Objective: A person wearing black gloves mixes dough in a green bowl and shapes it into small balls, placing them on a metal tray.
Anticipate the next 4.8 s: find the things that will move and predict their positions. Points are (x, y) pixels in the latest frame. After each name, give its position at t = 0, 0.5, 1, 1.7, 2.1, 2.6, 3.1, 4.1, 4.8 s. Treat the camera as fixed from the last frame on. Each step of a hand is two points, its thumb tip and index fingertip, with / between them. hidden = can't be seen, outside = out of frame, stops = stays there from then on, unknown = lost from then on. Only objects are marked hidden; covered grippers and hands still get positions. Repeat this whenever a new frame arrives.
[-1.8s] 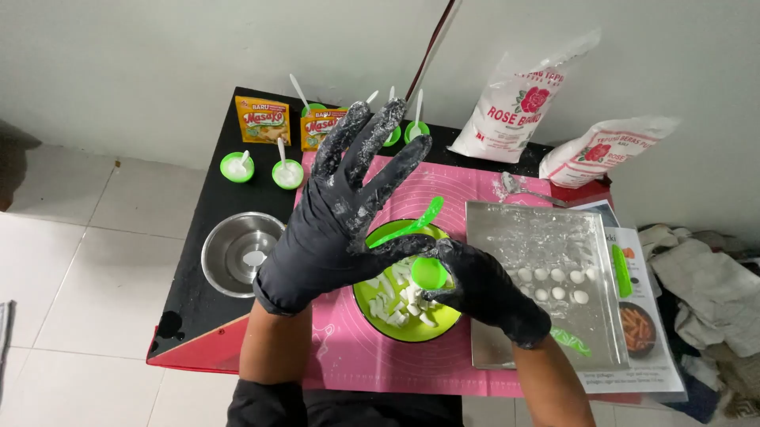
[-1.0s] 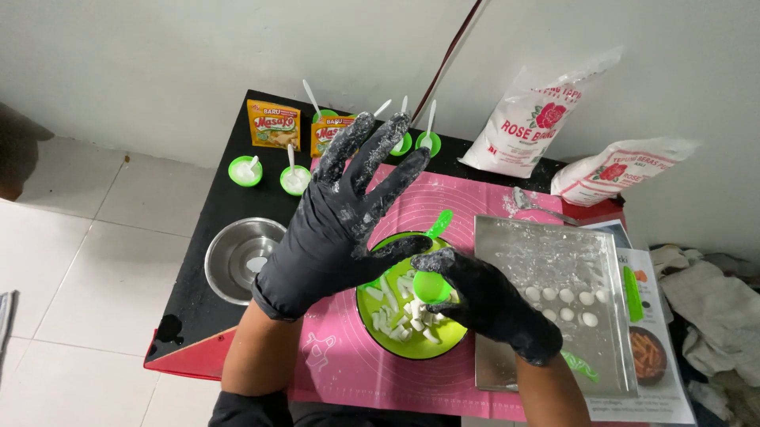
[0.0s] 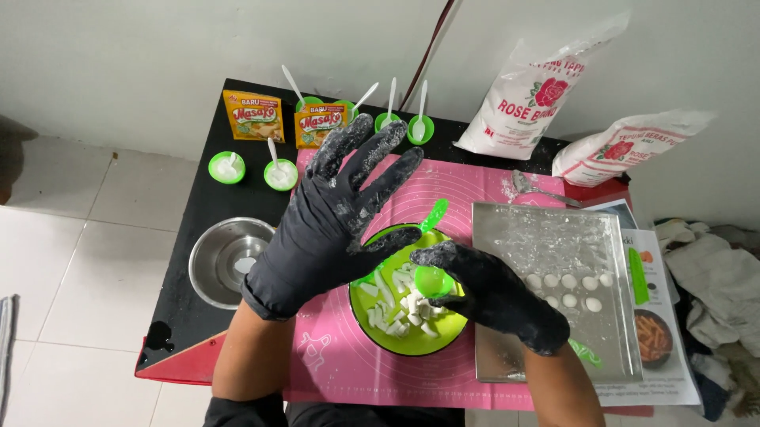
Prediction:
small green plastic cup: (432, 281) (429, 281) (426, 282) (426, 285) (423, 291) (422, 291) (421, 284) (416, 288) (430, 284)
right hand: (432, 301)/(421, 264) (429, 302)/(417, 263) (428, 302)/(418, 264) (422, 306)/(412, 266) (419, 313)/(406, 273) (418, 313)/(405, 273) (422, 304)/(411, 268) (416, 307)/(405, 270) (428, 303)/(416, 265)

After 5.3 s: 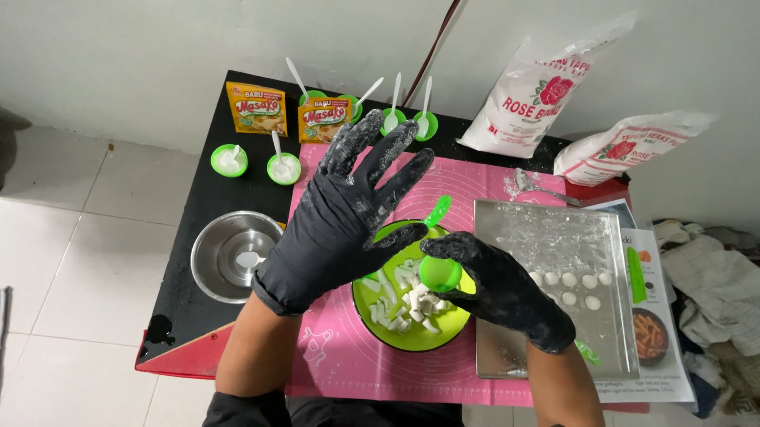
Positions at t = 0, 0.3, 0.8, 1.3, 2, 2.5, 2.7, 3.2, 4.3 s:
small green plastic cup: (439, 273) (438, 274) (433, 267) (433, 274) (429, 285) (427, 289) (424, 296) (426, 298) (421, 294)
right hand: (435, 287)/(429, 250) (439, 290)/(431, 255) (434, 287)/(433, 239) (435, 294)/(425, 253) (433, 310)/(418, 265) (426, 313)/(408, 271) (431, 317)/(407, 275) (431, 322)/(408, 276) (424, 315)/(405, 273)

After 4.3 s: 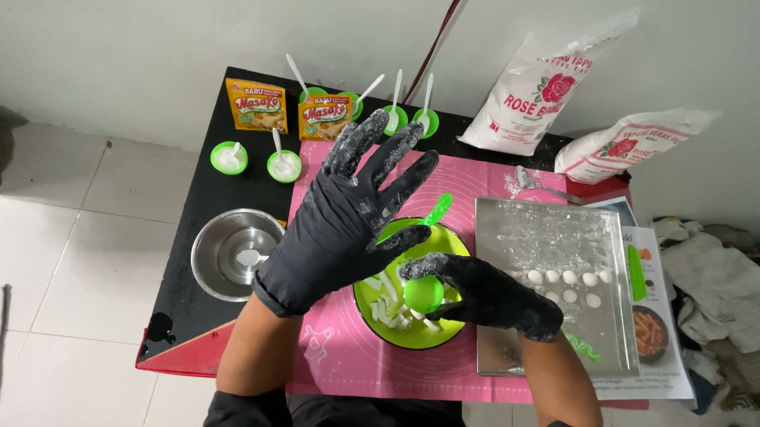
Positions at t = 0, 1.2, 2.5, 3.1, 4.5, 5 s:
small green plastic cup: (423, 293) (422, 296) (440, 291) (452, 293) (397, 198) (342, 166)
left hand: (429, 227)/(436, 158) (431, 230)/(439, 161) (435, 233)/(440, 164) (432, 234)/(437, 164) (328, 354)/(312, 330) (313, 361)/(302, 338)
right hand: (425, 314)/(406, 273) (425, 314)/(406, 279) (463, 291)/(438, 269) (459, 295)/(436, 278) (382, 230)/(392, 178) (327, 191)/(337, 144)

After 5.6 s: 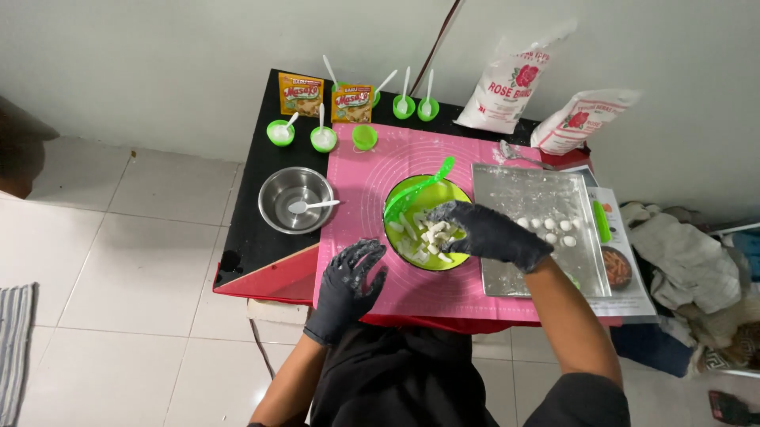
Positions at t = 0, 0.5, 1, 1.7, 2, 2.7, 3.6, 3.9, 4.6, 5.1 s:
white dough pieces: (432, 237) (422, 240) (417, 235) (417, 242) (425, 237) (434, 221) (427, 234) (430, 235) (429, 242) (429, 233)
left hand: (388, 268)/(387, 248) (408, 259)/(406, 246) (412, 259)/(403, 235) (426, 258)/(413, 235) (422, 255)/(411, 234) (412, 252)/(402, 233) stops
right hand: (437, 252)/(433, 216) (430, 259)/(433, 224) (420, 241)/(422, 215) (410, 261)/(400, 229) (402, 260)/(397, 237) (412, 262)/(409, 249) (431, 243)/(424, 214) (434, 242)/(423, 227) (439, 250)/(438, 241) (417, 243)/(419, 206)

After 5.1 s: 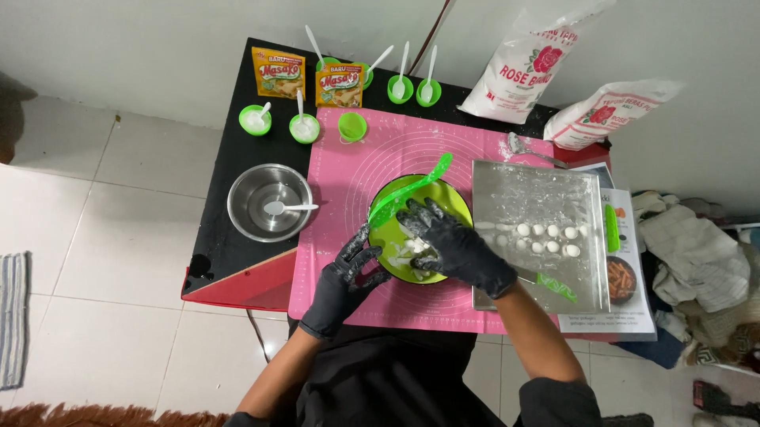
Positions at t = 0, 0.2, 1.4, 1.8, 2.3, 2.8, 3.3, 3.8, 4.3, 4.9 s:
right hand: (401, 259)/(405, 217) (401, 255)/(404, 218) (414, 232)/(408, 217) (421, 274)/(408, 231) (418, 253)/(407, 225) (429, 255)/(415, 234) (416, 257)/(415, 244) (412, 260)/(407, 224) (401, 270)/(398, 254) (411, 261)/(407, 236)

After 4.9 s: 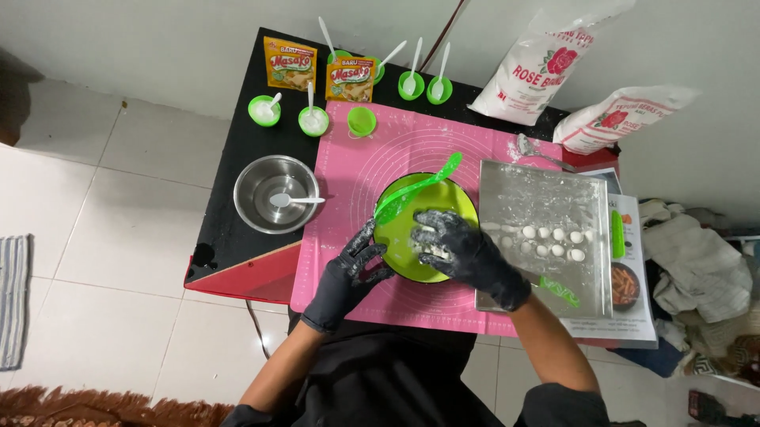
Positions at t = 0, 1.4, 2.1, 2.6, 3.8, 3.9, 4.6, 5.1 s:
white dough pieces: (432, 247) (434, 242) (439, 229) (426, 240) (424, 243) (426, 241) (427, 251) (424, 249)
right hand: (416, 258)/(413, 234) (407, 221)/(414, 207) (428, 217)/(434, 225) (414, 257)/(419, 239) (414, 260)/(410, 235) (414, 263)/(412, 240) (425, 240)/(434, 213) (421, 269)/(423, 229)

